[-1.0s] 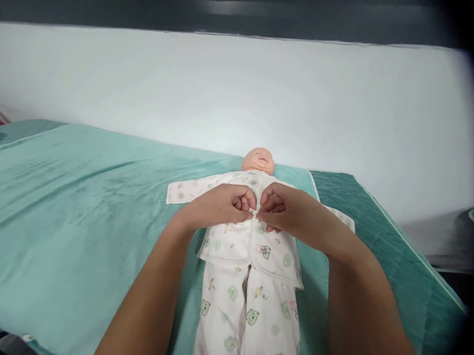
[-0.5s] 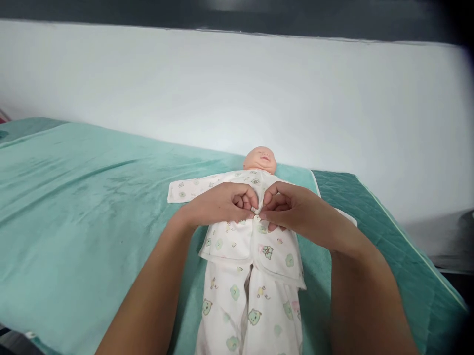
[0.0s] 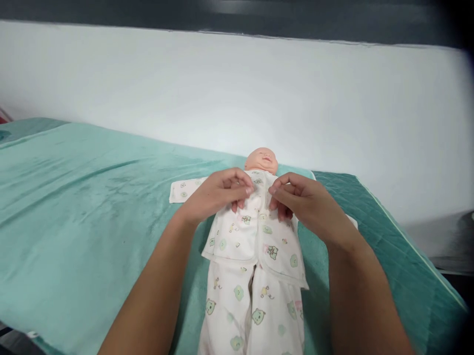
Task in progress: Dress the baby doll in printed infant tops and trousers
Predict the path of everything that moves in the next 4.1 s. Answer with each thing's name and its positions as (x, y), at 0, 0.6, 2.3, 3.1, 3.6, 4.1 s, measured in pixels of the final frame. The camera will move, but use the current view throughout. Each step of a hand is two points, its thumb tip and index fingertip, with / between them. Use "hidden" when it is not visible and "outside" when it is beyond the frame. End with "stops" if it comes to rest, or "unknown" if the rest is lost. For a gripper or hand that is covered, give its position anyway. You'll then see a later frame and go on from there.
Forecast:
white printed button-up infant top: (257, 219) (258, 214) (259, 209) (258, 221) stops
white printed infant trousers: (253, 308) (253, 308) (253, 308) (253, 308) (251, 291) (246, 306)
left hand: (251, 189)/(251, 190) (184, 194)/(181, 183) unknown
right hand: (273, 188)/(274, 194) (315, 216)/(317, 205) (331, 226)/(341, 217) (340, 294)/(334, 273) outside outside

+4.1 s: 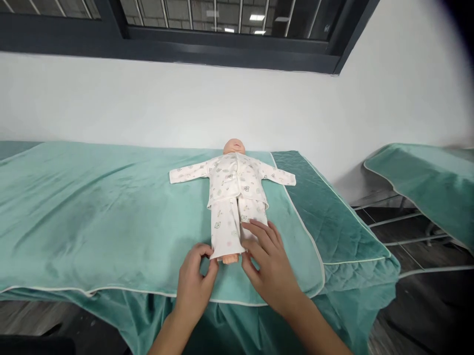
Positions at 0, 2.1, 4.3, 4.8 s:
left hand: (213, 256)/(213, 253) (217, 168)/(217, 171) unknown
right hand: (248, 251)/(239, 248) (255, 171)/(253, 181) (250, 256)/(248, 235) (206, 241)/(222, 190)

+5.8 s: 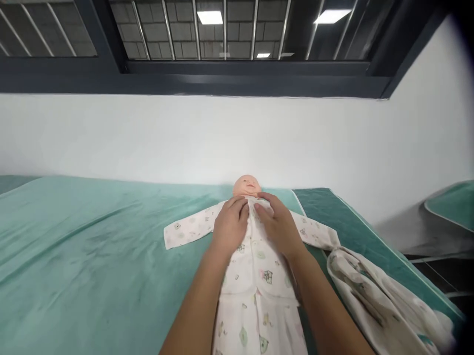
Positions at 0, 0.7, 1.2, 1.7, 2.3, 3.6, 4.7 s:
left hand: (246, 206)/(252, 200) (246, 208)/(253, 200) (247, 216)/(253, 211) (251, 221)/(255, 215) (253, 221)/(255, 216) (249, 223)/(262, 216) (256, 240)/(256, 242)
right hand: (260, 208)/(258, 199) (256, 209)/(250, 203) (268, 220)/(264, 209) (266, 225)/(258, 222) (265, 226)/(256, 219) (266, 219)/(263, 217) (267, 231)/(264, 234)

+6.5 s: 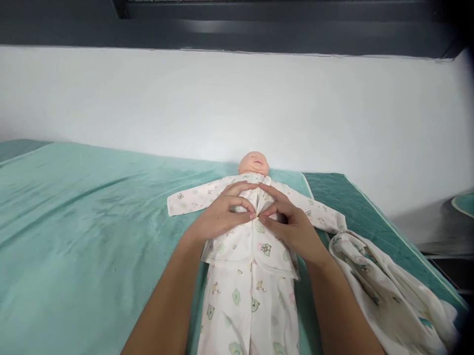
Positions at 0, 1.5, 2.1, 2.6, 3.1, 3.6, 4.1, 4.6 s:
white printed button-up infant top: (253, 229) (247, 236) (222, 219) (208, 214) (212, 226) (210, 213) stops
left hand: (258, 215)/(258, 218) (259, 222)/(256, 213) (228, 184)/(226, 184) (201, 185)/(202, 186) (220, 188)/(227, 180) (203, 185)/(209, 180) (206, 185)/(209, 184) (199, 186)/(206, 181)
right hand: (262, 217)/(262, 220) (283, 198)/(284, 206) (283, 195)/(285, 191) (300, 198)/(300, 195) (284, 189)/(277, 184) (296, 188)/(291, 185) (216, 189)/(216, 184) (211, 192)/(212, 188)

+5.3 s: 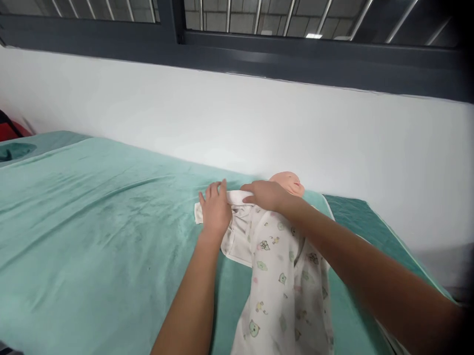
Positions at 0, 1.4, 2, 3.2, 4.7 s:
white printed button-up infant top: (238, 231) (320, 242) (317, 242) (316, 240) (350, 242)
white printed infant trousers: (285, 281) (285, 281) (285, 281) (285, 281) (273, 281)
baby doll: (283, 235) (269, 220) (265, 219) (257, 215) (266, 218)
left hand: (225, 201)/(225, 182) (315, 223)/(311, 216) (315, 222)/(313, 216) (306, 207)/(309, 200) (261, 218)/(266, 217)
right hand: (244, 199)/(241, 196) (320, 214)/(316, 215) (323, 213)/(318, 220) (343, 217)/(341, 208) (298, 221)/(290, 212)

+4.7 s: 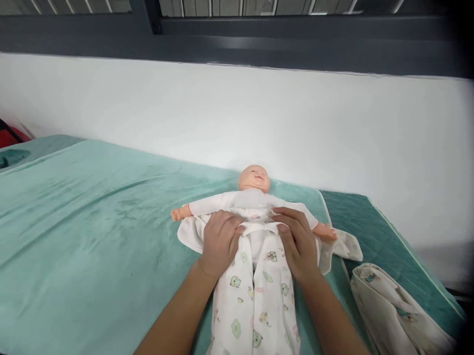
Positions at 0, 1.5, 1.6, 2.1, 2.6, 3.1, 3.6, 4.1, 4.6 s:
white printed infant trousers: (254, 289) (255, 290) (255, 290) (258, 292) (259, 299) (256, 307) (256, 316) stops
left hand: (240, 225)/(246, 223) (252, 227)/(246, 227) (252, 226)/(246, 226) (257, 239)/(245, 223) (250, 237)/(245, 242) (248, 237)/(236, 235) (245, 234)/(234, 234) (246, 235)/(234, 234) (245, 259)/(228, 254)
right hand: (281, 227)/(272, 217) (266, 230)/(278, 234) (268, 229)/(280, 235) (277, 224)/(278, 225) (259, 242)/(268, 234) (270, 241)/(281, 256) (277, 244)/(295, 263) (284, 254)/(298, 270) (282, 263)/(290, 267)

